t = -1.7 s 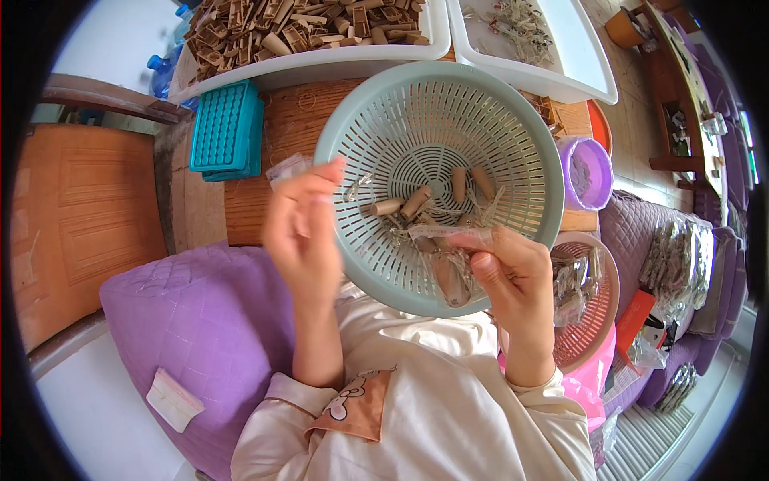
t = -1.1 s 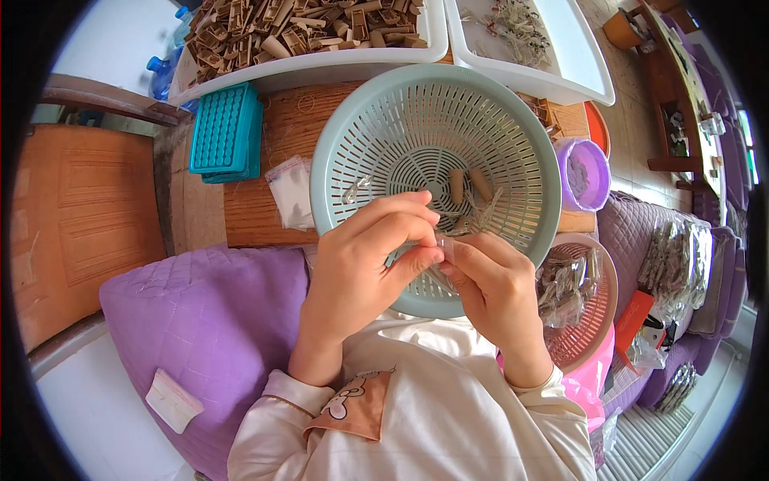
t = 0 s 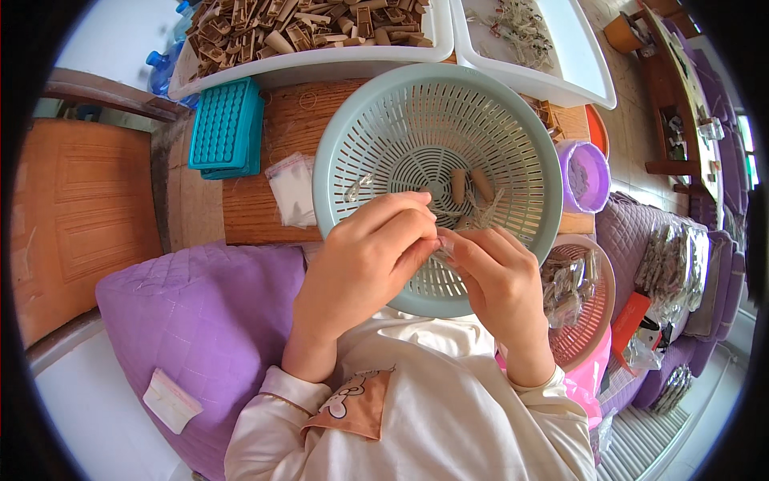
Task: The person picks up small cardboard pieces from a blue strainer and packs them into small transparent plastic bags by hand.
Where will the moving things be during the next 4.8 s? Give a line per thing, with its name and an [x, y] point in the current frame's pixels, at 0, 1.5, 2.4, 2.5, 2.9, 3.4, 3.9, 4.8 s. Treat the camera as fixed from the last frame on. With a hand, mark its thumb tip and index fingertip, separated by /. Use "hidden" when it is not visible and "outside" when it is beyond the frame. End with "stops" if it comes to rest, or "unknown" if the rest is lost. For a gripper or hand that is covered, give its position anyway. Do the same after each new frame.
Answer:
clear plastic bag with cardboard piece inside: [442, 250] [465, 263] [475, 287] [482, 295] [509, 286] [521, 265] [565, 283] hidden
brown cardboard piece with string: [458, 185] [458, 185] [458, 185] [458, 185] [458, 185] [458, 185] [458, 185] [447, 163]
brown cardboard piece with string: [483, 184] [483, 184] [483, 184] [483, 184] [483, 184] [483, 184] [483, 184] [455, 176]
left hand: [431, 238]/[426, 228] [376, 190]/[382, 192] [437, 247]/[435, 249] [441, 251]/[438, 253] [406, 208]/[417, 221] [409, 213]/[417, 217] [396, 232]/[386, 221] [322, 204]/[325, 197]
right hand: [456, 261]/[444, 235] [498, 242]/[476, 217] [524, 250]/[489, 243] [529, 250]/[500, 267] [523, 265]/[536, 288] [515, 240]/[548, 270] [575, 296]/[582, 290] [448, 153]/[443, 145]

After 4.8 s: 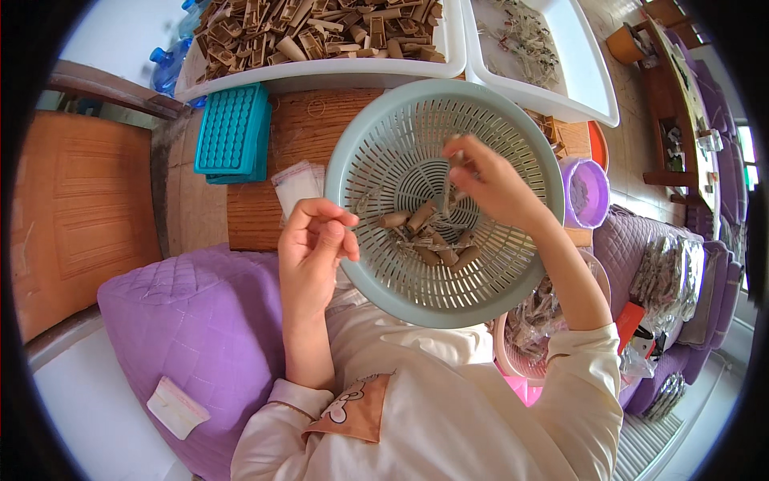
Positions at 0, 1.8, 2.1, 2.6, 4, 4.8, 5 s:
brown cardboard piece with string: [457, 180] [463, 213] [462, 241] [470, 251] [578, 219] [559, 212] [534, 198]
brown cardboard piece with string: [464, 192] [443, 248] [447, 257] hidden hidden hidden hidden
left hand: [335, 218]/[338, 211] [428, 251]/[434, 228] [431, 249]/[434, 238] [445, 233]/[445, 223] [449, 244]/[448, 222] [456, 210]/[447, 191] [461, 209]/[463, 188]
right hand: [456, 169]/[452, 160] [454, 267]/[470, 199] [480, 257]/[477, 213] [498, 257]/[471, 215] [492, 243]/[519, 192] [485, 242]/[483, 213] [527, 239]/[475, 238]

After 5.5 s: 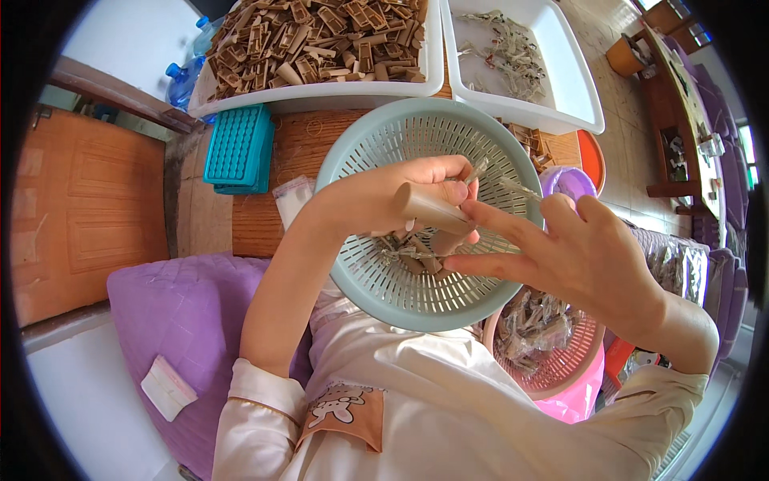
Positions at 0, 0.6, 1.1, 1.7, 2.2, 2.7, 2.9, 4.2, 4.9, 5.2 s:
brown cardboard piece with string: [433, 209] [476, 204] [458, 212] [437, 222] [416, 267] [422, 261] hidden hidden hidden hidden
brown cardboard piece with string: [449, 239] hidden hidden hidden [442, 224] stops
small clear plastic bag: hidden hidden hidden hidden hidden hidden hidden [289, 204] [271, 198] [333, 214]
left hand: [476, 189]/[469, 198] [468, 215]/[465, 213] [467, 259]/[470, 242] [455, 238]/[444, 211] [418, 286]/[417, 257] [401, 279]/[415, 261] [396, 266]/[408, 243] [276, 210]/[272, 211] [282, 214]/[267, 205] [330, 232]/[315, 215]
right hand: [532, 239]/[451, 257] [540, 237]/[515, 172] [512, 209]/[522, 162] [522, 207]/[528, 169] [474, 268]/[469, 261] [429, 257]/[418, 239] [417, 265]/[407, 244] [527, 440]/[496, 437] outside outside

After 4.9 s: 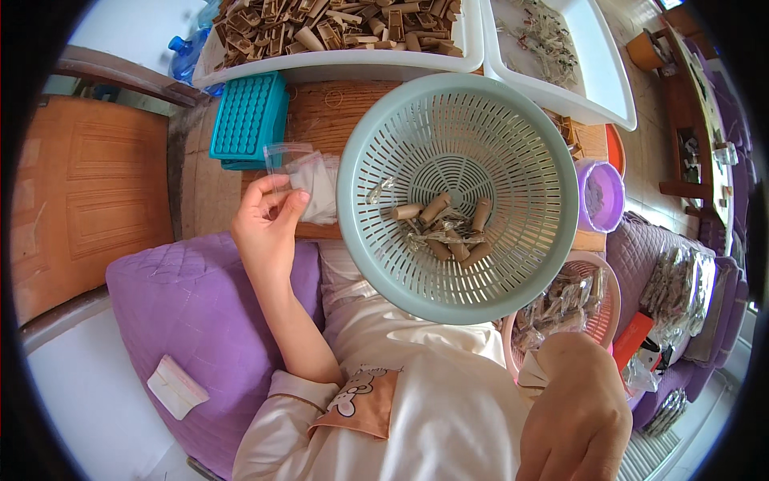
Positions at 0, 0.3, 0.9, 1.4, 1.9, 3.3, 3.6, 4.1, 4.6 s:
brown cardboard piece with string: hidden hidden [492, 234] [474, 251] [476, 251] hidden [478, 262] [475, 285] [517, 282]
small clear plastic bag: [292, 172] [367, 193] [434, 232] [434, 253] [449, 259] hidden [472, 254] [474, 273] [519, 277]
left hand: [304, 189]/[287, 180] [363, 214]/[345, 194] [433, 265]/[422, 227] [455, 279]/[450, 229] [478, 274]/[469, 228] [457, 240]/[470, 226] [322, 155]/[320, 146] [456, 235]/[452, 238] [446, 243]/[464, 240]
right hand: outside outside [506, 248]/[524, 220] [489, 236]/[488, 227] [473, 230]/[483, 216] [471, 262]/[467, 229] [483, 260]/[480, 223] [513, 255]/[472, 230] [544, 246]/[542, 280]

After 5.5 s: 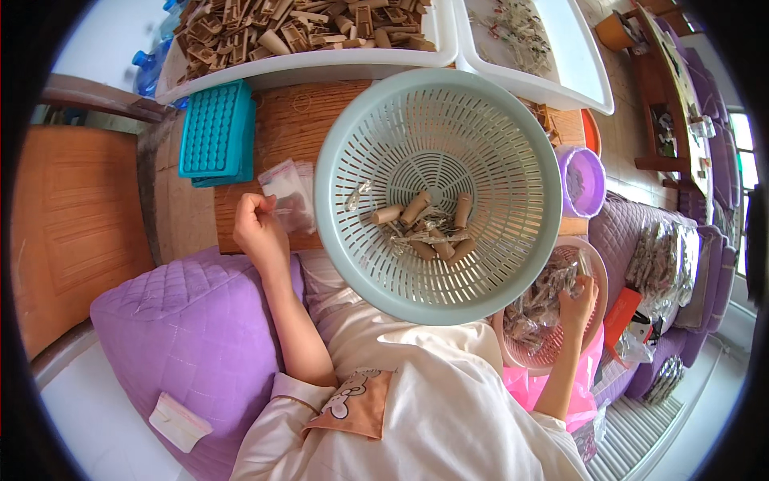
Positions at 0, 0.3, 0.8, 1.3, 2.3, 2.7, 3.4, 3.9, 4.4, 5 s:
brown cardboard piece with string: [463, 209] [463, 209] [475, 184] [488, 156] [485, 180] [474, 196] [470, 199] [488, 187] [400, 193] [416, 235]
small clear plastic bag: hidden hidden hidden hidden [280, 191] [272, 183] [278, 180] [271, 179] [361, 223] [397, 243]
left hand: [259, 211]/[264, 209] [259, 213]/[263, 212] [293, 216]/[283, 209] [276, 289]/[324, 234] [283, 206]/[263, 209] [274, 200]/[265, 201] [273, 201]/[270, 194] [263, 198]/[258, 187] [357, 248]/[333, 202] [417, 262]/[392, 214]
right hand: [575, 288]/[580, 284] [571, 282]/[572, 271] [469, 212]/[459, 199] [484, 179]/[478, 171] [493, 197]/[492, 164] [481, 207]/[478, 179] [478, 209]/[474, 183] [495, 199]/[504, 176] [428, 204]/[429, 167] [441, 227]/[432, 200]

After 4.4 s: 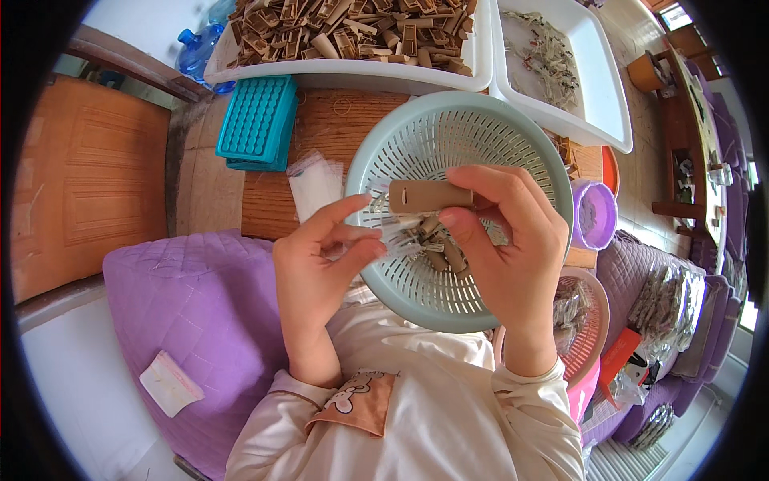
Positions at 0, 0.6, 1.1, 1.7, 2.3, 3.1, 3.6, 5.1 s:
brown cardboard piece with string: [429, 196] [437, 237] [427, 238] [445, 234] [453, 228] [453, 263] [459, 264] [491, 266]
small clear plastic bag: [387, 222] [417, 245] [433, 235] [443, 231] [456, 233] [451, 262] [459, 264] [490, 263]
left hand: [380, 244]/[364, 199] [432, 265]/[416, 218] [429, 248]/[421, 205] [443, 237]/[436, 202] [440, 229]/[423, 190] [299, 198]/[294, 190] [443, 251]/[444, 220] [400, 212]/[411, 224]
right hand: [451, 210]/[456, 177] [459, 234]/[455, 208] [443, 265]/[439, 230] [460, 221]/[450, 209] [480, 216]/[471, 206] [475, 246]/[473, 238] [494, 241]/[476, 237] [536, 237]/[521, 253]

